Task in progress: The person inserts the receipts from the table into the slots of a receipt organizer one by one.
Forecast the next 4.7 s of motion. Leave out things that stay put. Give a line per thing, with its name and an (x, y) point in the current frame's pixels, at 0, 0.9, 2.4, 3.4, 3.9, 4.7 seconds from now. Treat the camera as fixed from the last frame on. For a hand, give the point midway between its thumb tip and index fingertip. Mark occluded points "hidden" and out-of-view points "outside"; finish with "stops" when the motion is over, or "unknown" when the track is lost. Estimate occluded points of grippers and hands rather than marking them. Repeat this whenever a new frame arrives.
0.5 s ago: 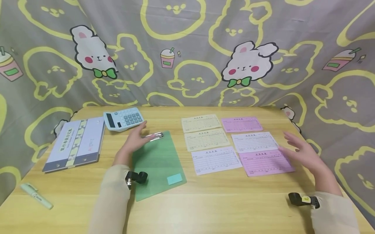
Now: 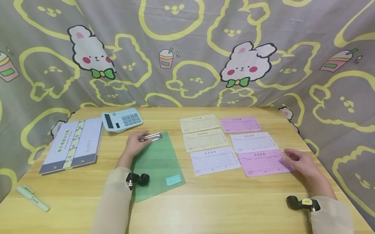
pink receipt: (265, 163) (265, 164) (256, 147) (174, 148) (158, 152) (156, 151)
right hand: (285, 155) (285, 160) (277, 147) (191, 139) (175, 145) (171, 146)

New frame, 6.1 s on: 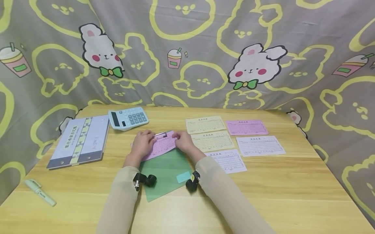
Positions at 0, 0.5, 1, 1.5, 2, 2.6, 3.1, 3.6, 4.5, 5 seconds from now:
white receipt: (226, 161) (226, 161) (226, 161) (226, 161) (226, 161) (222, 164) (222, 165) (222, 164) (222, 164) (196, 156)
right hand: (174, 141) (175, 140) (196, 137) (230, 145) (240, 152) (238, 157) (237, 159) (237, 155) (238, 151) (216, 143)

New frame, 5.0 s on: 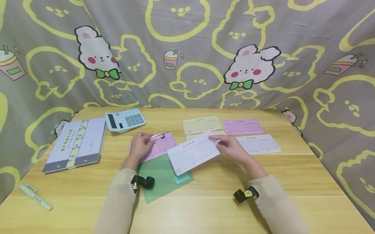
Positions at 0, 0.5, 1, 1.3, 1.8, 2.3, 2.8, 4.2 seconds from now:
white receipt: (194, 153) (176, 155) (162, 156) (160, 156) (159, 151) (159, 149) (158, 146) (161, 146)
green clipboard: (162, 166) (163, 177) (164, 171) (164, 169) (163, 167) stops
right hand: (213, 143) (193, 146) (180, 151) (177, 152) (173, 148) (173, 146) (171, 143) (192, 134)

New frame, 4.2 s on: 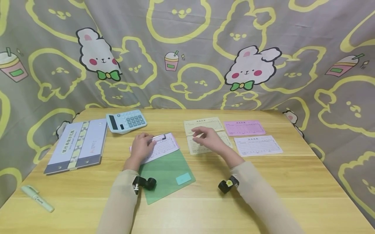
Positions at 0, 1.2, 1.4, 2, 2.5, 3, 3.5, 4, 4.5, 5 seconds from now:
right hand: (193, 135) (263, 129) (270, 131) (277, 137) (274, 141) (274, 142) (276, 138) (277, 140) stops

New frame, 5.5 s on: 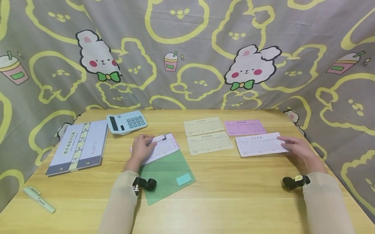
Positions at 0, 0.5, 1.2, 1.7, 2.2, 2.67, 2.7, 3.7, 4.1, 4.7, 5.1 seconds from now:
white receipt: (252, 142) (242, 138) (194, 146) (174, 152) (162, 155) (159, 152) (159, 151) (159, 148) stops

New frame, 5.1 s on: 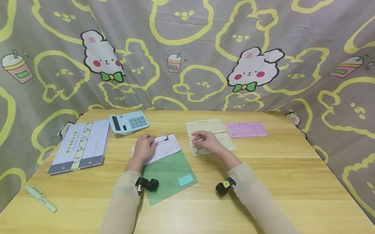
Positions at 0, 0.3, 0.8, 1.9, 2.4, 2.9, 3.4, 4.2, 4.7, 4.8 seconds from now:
right hand: (193, 139) (215, 135) (230, 135) (228, 140) stops

